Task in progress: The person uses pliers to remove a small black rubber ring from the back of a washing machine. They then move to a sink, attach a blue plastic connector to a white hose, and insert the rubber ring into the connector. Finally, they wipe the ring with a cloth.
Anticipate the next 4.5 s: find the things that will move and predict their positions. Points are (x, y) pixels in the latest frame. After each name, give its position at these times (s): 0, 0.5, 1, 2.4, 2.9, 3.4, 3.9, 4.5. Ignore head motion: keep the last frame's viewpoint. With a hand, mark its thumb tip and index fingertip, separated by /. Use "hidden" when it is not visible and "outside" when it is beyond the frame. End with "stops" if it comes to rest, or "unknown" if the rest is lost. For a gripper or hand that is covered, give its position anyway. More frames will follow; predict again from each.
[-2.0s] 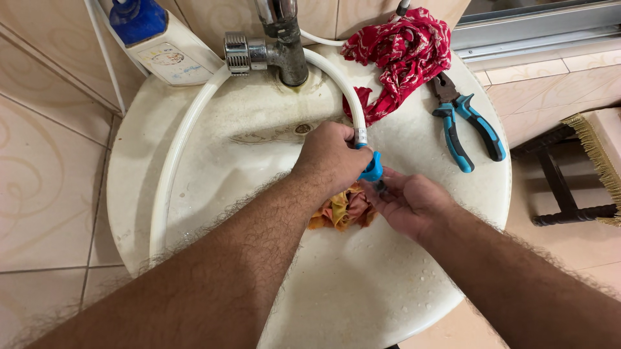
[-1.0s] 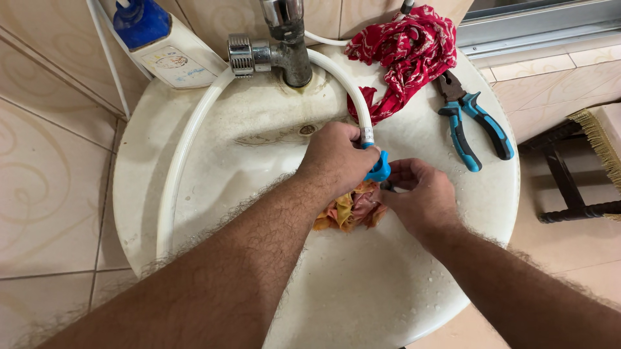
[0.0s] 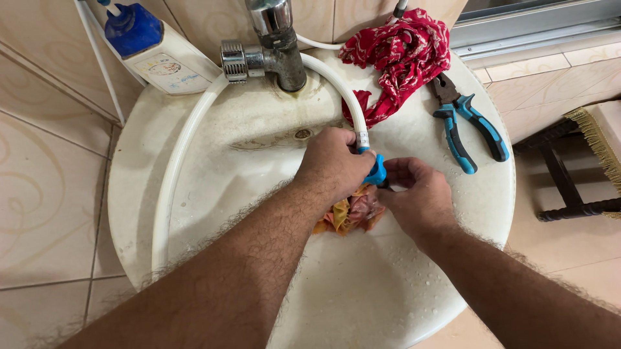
small black and blue ring: (383, 184) (384, 184) (390, 183) hidden hidden hidden hidden (424, 175)
right hand: (377, 195)/(385, 171) (378, 194)/(387, 173) (383, 195)/(398, 173) (409, 190)/(386, 189) (406, 202)/(399, 197) (399, 207)/(397, 200) (405, 220)/(405, 216) (439, 166)/(425, 165)

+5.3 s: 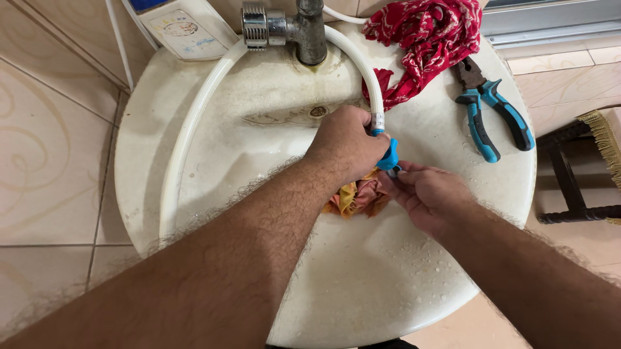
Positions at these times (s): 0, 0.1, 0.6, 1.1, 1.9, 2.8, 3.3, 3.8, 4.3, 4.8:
right hand: (404, 170)/(394, 167) (405, 171)/(394, 168) (395, 178)/(399, 167) (391, 185)/(404, 165) (392, 181)/(400, 162) (393, 178)/(399, 160) (397, 176)/(405, 157) stops

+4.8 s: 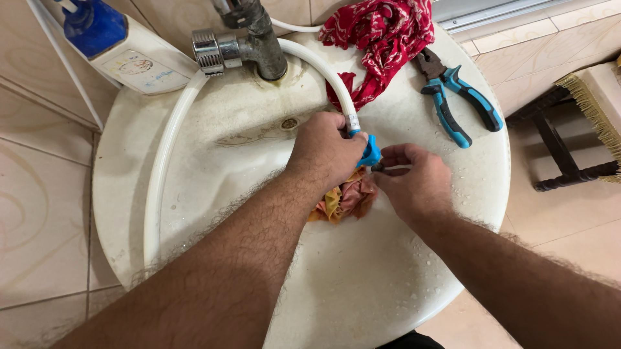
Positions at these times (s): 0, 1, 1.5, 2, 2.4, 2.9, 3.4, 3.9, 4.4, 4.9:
right hand: (374, 178)/(384, 158) (380, 174)/(389, 154) (372, 181)/(380, 166) (377, 177)/(380, 162) (375, 175)/(390, 158) (380, 166)/(381, 161) (383, 167)/(373, 165) (380, 171)/(376, 158) stops

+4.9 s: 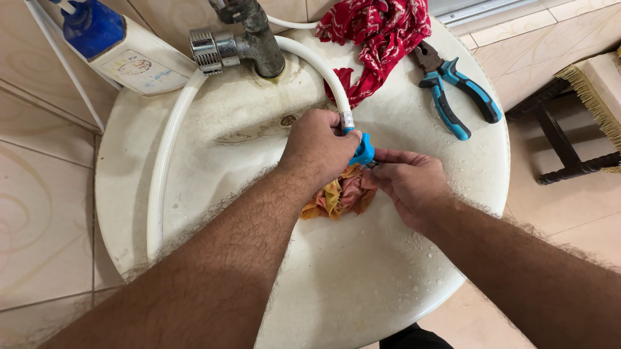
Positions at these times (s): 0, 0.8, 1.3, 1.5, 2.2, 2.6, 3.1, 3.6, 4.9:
white hose with blue connector: (362, 149) (363, 146) (365, 142) (368, 140) (392, 110) (395, 105) (383, 105) (368, 109) (368, 109)
small black and blue ring: (372, 165) (372, 164) (377, 156) (378, 153) (383, 140) (385, 147) (385, 149) (336, 172) hidden
orange and yellow cloth: (342, 195) (342, 195) (342, 195) (342, 195) (342, 195) (342, 195) (342, 195) (338, 159) (370, 185)
left hand: (358, 137)/(351, 140) (358, 136)/(351, 139) (361, 134)/(351, 135) (363, 132)/(352, 134) (384, 102)/(370, 109) (388, 95)/(380, 106) (374, 96)/(362, 115) (336, 175)/(339, 172) (363, 140)/(359, 132)
right hand: (376, 167)/(369, 155) (372, 171)/(369, 157) (369, 164)/(374, 149) (368, 164)/(373, 151) (379, 148)/(389, 135) (381, 154)/(402, 134) (381, 157)/(398, 134) (348, 181)/(356, 156) (381, 181)/(386, 190)

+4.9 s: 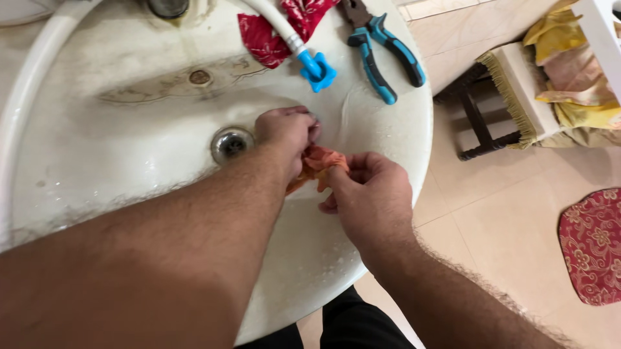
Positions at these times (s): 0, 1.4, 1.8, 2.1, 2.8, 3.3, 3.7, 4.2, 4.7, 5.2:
orange and yellow cloth: (318, 165) (201, 184) (202, 187) (226, 170) (206, 194) (256, 172) (233, 179) (234, 187) (218, 191) (232, 193)
left hand: (314, 118)/(311, 110) (280, 129)/(284, 132) (279, 132)/(283, 132) (279, 138)/(285, 139) (278, 134)/(277, 128) (279, 143)/(279, 131) (281, 143)/(281, 133) (282, 146)/(286, 135) stops
right hand: (330, 161)/(334, 171) (294, 156)/(291, 141) (292, 155)/(287, 141) (299, 155)/(295, 144) (294, 153)/(290, 137) (301, 131)/(296, 137) (307, 138)/(304, 134) (311, 153)/(303, 140) (308, 156)/(299, 142) (308, 150)/(299, 139)

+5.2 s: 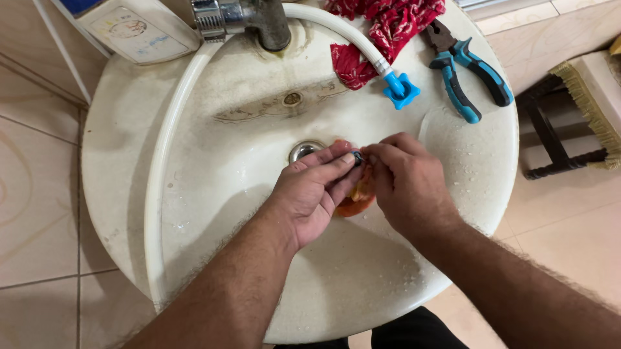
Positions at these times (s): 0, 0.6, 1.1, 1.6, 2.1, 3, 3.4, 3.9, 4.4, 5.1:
small black and blue ring: (356, 158) (353, 156) (351, 153) (349, 150) (357, 153) (349, 157) (339, 150) (343, 155) (341, 167) hidden
orange and yellow cloth: (358, 191) (359, 190) (359, 187) (356, 182) (358, 192) (355, 184) (365, 167) (362, 179) (354, 189) (368, 157)
left hand: (347, 158)/(349, 148) (343, 149)/(345, 143) (342, 147)/(347, 146) (341, 141)/(344, 146) (348, 143)/(350, 146) (339, 148)/(343, 149) (330, 143)/(333, 144) (337, 147)/(338, 149) (335, 158)/(338, 160) (331, 141)/(339, 138)
right hand: (375, 159)/(366, 149) (372, 163)/(362, 149) (373, 162)/(366, 153) (378, 162)/(366, 148) (377, 159)/(366, 145) (373, 156)/(367, 151) (391, 143)/(371, 142) (374, 160)/(394, 147) (360, 189)/(373, 181) (344, 156)/(368, 126)

